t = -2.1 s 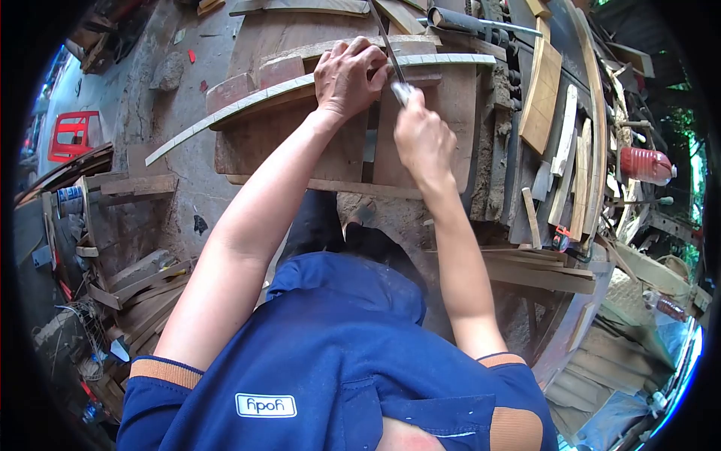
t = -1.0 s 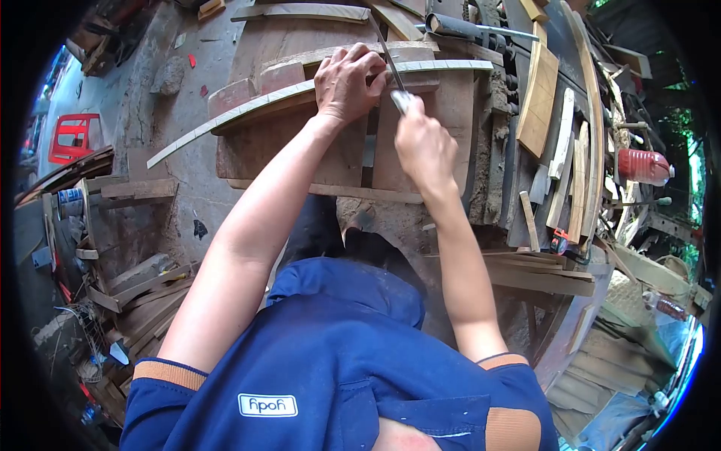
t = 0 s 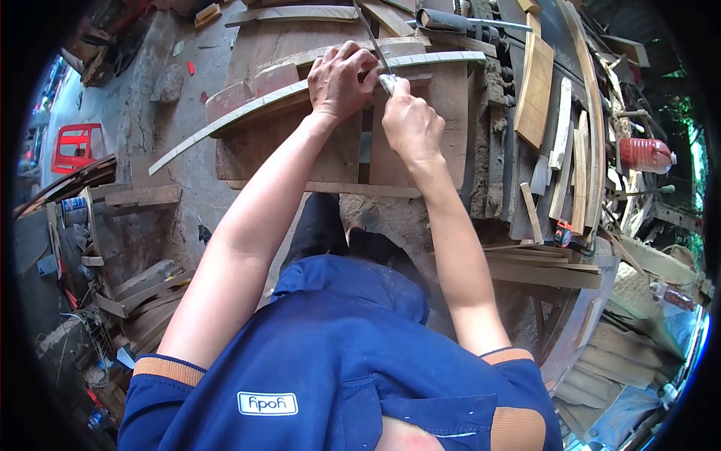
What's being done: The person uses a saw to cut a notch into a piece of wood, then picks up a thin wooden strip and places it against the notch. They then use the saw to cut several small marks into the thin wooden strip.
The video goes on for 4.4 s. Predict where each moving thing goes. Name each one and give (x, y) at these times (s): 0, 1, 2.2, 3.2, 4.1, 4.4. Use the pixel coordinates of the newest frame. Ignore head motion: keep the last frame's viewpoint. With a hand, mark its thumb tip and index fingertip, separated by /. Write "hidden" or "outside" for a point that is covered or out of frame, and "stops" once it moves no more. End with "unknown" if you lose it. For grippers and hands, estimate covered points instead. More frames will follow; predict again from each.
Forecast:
hand saw with white-wrapped handle: (380, 54) (386, 66) (381, 57) (391, 76) (385, 61) (381, 52)
right hand: (397, 96)/(403, 93) (406, 111)/(411, 107) (399, 99)/(404, 97) (408, 120)/(414, 119) (405, 105)/(410, 102) (395, 93)/(404, 92)

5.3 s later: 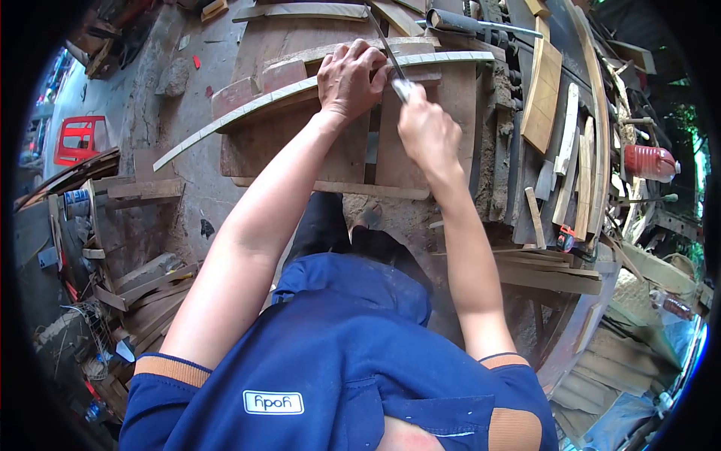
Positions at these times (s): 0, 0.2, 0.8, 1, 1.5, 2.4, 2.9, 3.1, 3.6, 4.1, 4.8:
hand saw with white-wrapped handle: (393, 61) (398, 67) (394, 59) (394, 60) (397, 60) (402, 68) (404, 74) (397, 55) (407, 72) (410, 79) (469, 119)
right hand: (413, 105)/(419, 102) (417, 111)/(423, 109) (410, 105)/(416, 103) (409, 104)/(418, 103) (414, 105)/(422, 104) (420, 116)/(426, 116) (422, 123)/(428, 126) (415, 100)/(420, 101) (423, 119)/(429, 123) (427, 130)/(432, 131) (475, 174)/(480, 177)

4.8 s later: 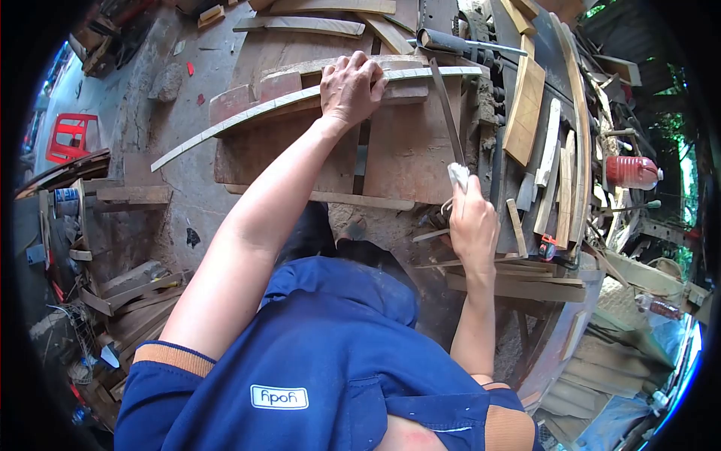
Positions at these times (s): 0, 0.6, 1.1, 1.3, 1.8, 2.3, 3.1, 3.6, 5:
hand saw with white-wrapped handle: (453, 133) (425, 113) (395, 91) (396, 90) (400, 88) (396, 91) (389, 69) (397, 86) (390, 71)
left hand: (384, 80)/(376, 75) (356, 84)/(352, 75) (370, 83)/(370, 77) (373, 83)/(372, 74) (384, 83)/(378, 74) stops
right hand: (458, 184)/(463, 187) (433, 160)/(438, 164) (405, 139)/(414, 143) (406, 135)/(414, 142) (409, 133)/(418, 137) (406, 140)/(415, 139) (402, 107)/(405, 109) (410, 127)/(413, 128) (406, 114)/(410, 114)

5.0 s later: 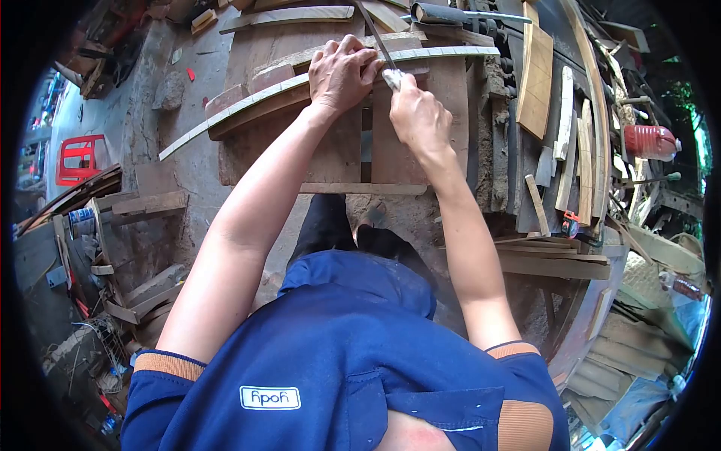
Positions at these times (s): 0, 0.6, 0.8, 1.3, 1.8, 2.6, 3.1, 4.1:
right hand: (406, 94)/(411, 93) (406, 98)/(412, 99) (404, 95)/(411, 95) (409, 104)/(416, 103) (398, 80)/(405, 81) (400, 82)/(406, 83) (406, 99)/(413, 97) (399, 82)/(404, 83)

